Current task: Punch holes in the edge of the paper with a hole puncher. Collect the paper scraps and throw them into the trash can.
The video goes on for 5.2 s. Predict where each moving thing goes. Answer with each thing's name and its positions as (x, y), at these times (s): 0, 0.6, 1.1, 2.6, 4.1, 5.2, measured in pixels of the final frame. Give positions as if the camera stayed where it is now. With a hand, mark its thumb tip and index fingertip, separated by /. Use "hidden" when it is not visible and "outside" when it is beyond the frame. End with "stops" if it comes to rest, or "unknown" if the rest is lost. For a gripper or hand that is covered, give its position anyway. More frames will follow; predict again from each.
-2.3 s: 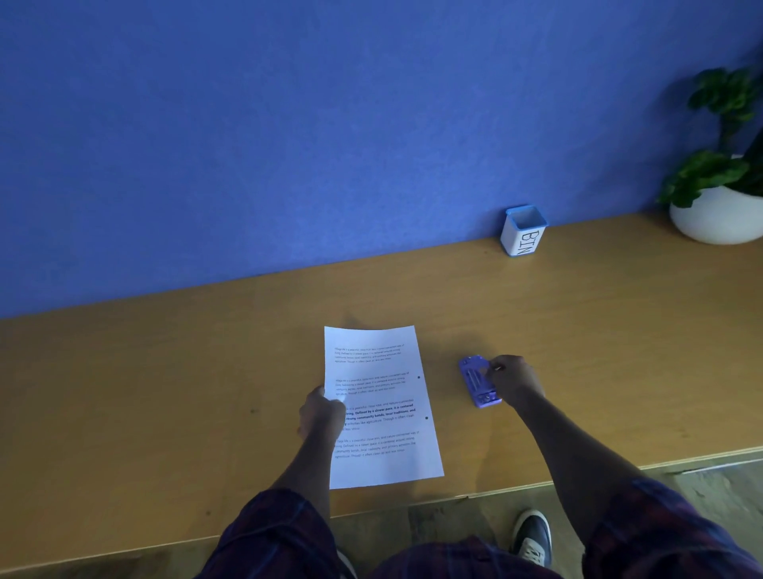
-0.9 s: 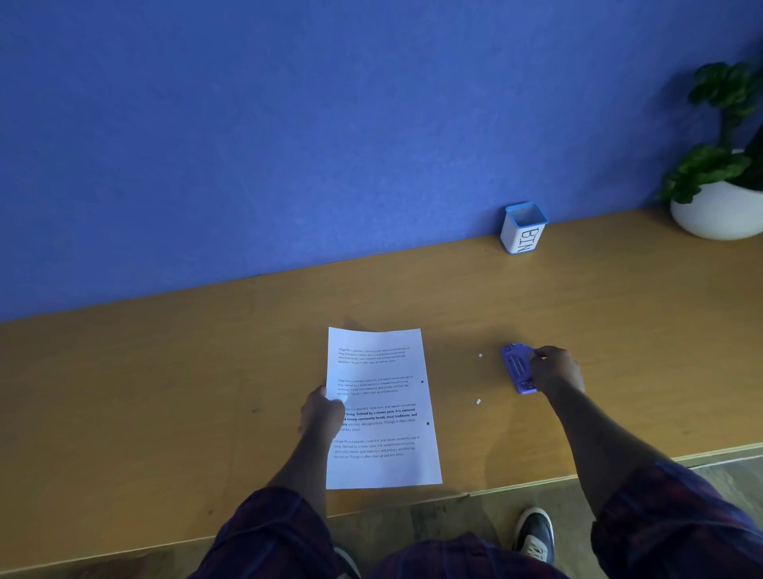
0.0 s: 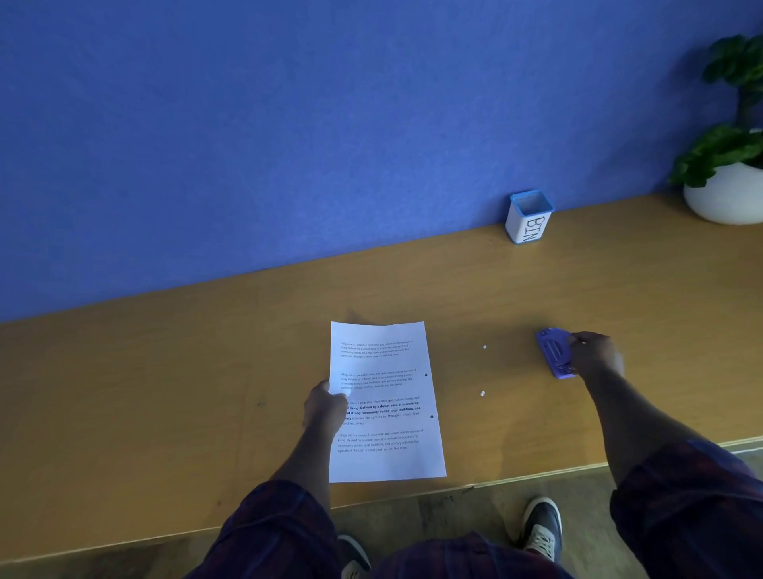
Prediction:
printed paper sheet: (385, 400) (393, 361) (381, 306) (393, 320) (308, 318) (305, 315)
left hand: (338, 397)/(342, 382) (353, 358)/(353, 354) (353, 320)/(349, 302) (343, 382)/(349, 381) (265, 375)/(272, 370) (285, 374)/(282, 365)
right hand: (576, 343)/(566, 344) (433, 330)/(446, 321) (409, 283)/(406, 276) (436, 355)/(437, 362) (357, 359)/(355, 348) (359, 363)/(362, 366)

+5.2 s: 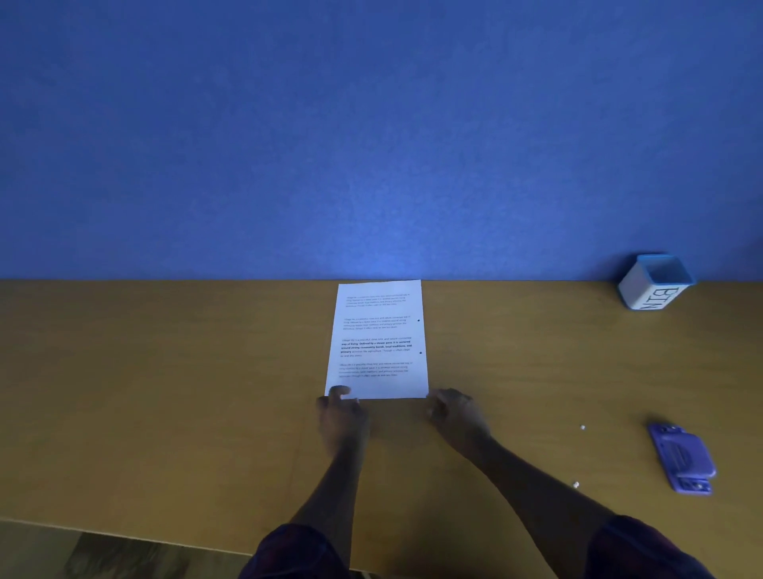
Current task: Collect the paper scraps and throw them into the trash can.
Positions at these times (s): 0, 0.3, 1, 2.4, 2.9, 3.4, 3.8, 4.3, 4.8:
left hand: (353, 404)/(350, 393) (438, 419)/(433, 423) (578, 484)/(572, 479) (554, 464)/(564, 462) (572, 467)/(571, 464) (575, 465)/(571, 462) (577, 469)/(567, 460) (564, 466)/(567, 467) (551, 460)/(561, 452)
right hand: (436, 411)/(438, 416) (484, 438)/(492, 443) (613, 459)/(601, 454) (601, 428)/(598, 427) (610, 441)/(608, 439) (622, 450)/(621, 452) (622, 455)/(621, 455) (616, 465)/(612, 458) (616, 464)/(614, 456)

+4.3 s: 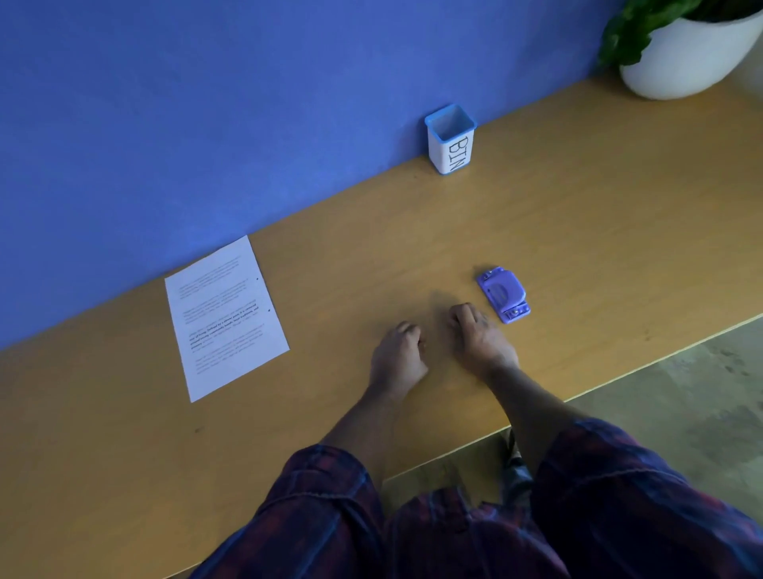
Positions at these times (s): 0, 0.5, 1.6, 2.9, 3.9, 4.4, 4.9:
left hand: (416, 350)/(417, 350) (403, 350)/(409, 339) (419, 348)/(422, 343) (423, 352)/(422, 338) (411, 337)/(419, 335) (415, 253)/(420, 251) (433, 144)/(439, 143)
right hand: (457, 326)/(454, 321) (455, 326)/(453, 320) (457, 335)/(449, 324) (456, 335)/(449, 325) (454, 330)/(450, 322) (449, 284)/(436, 273) (486, 130)/(482, 128)

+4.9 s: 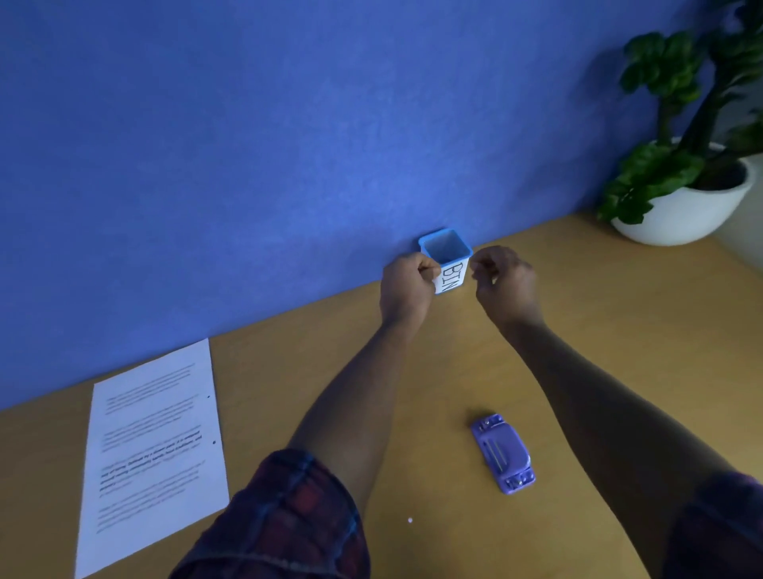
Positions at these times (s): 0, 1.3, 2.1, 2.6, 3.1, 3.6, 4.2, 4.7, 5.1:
left hand: (427, 273)/(434, 272) (433, 264)/(423, 274) (406, 495)/(409, 499) (409, 531)/(405, 516) (402, 523)/(403, 521) (400, 542)/(409, 513) (389, 508)/(392, 504) (384, 437)/(386, 438) (404, 402)/(407, 403)
right hand: (484, 267)/(480, 264) (463, 262)/(462, 266) (427, 469)/(417, 467) (435, 524)/(424, 526) (424, 529)/(424, 521) (429, 521)/(434, 522) (434, 527)/(418, 518) (426, 460)/(426, 464) (432, 487)/(423, 486)

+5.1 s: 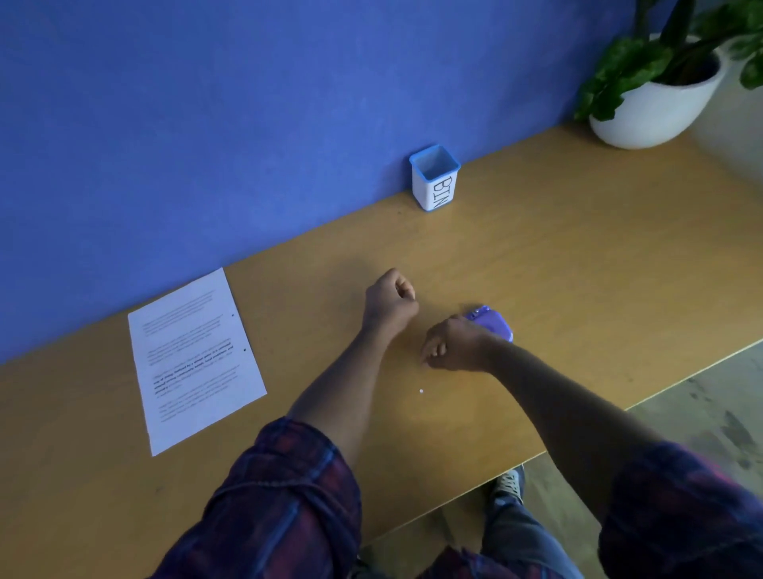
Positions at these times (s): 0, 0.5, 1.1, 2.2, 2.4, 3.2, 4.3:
left hand: (405, 297)/(408, 298) (408, 336)/(409, 333) (403, 348)/(400, 340) (397, 346)/(395, 340) (401, 318)/(401, 310) (416, 168)/(426, 161) (428, 189)/(430, 180)
right hand: (433, 361)/(425, 362) (425, 394)/(421, 391) (431, 397)/(428, 394) (451, 339)/(440, 337) (452, 294)/(445, 291) (458, 159)/(457, 152) (456, 181)/(447, 182)

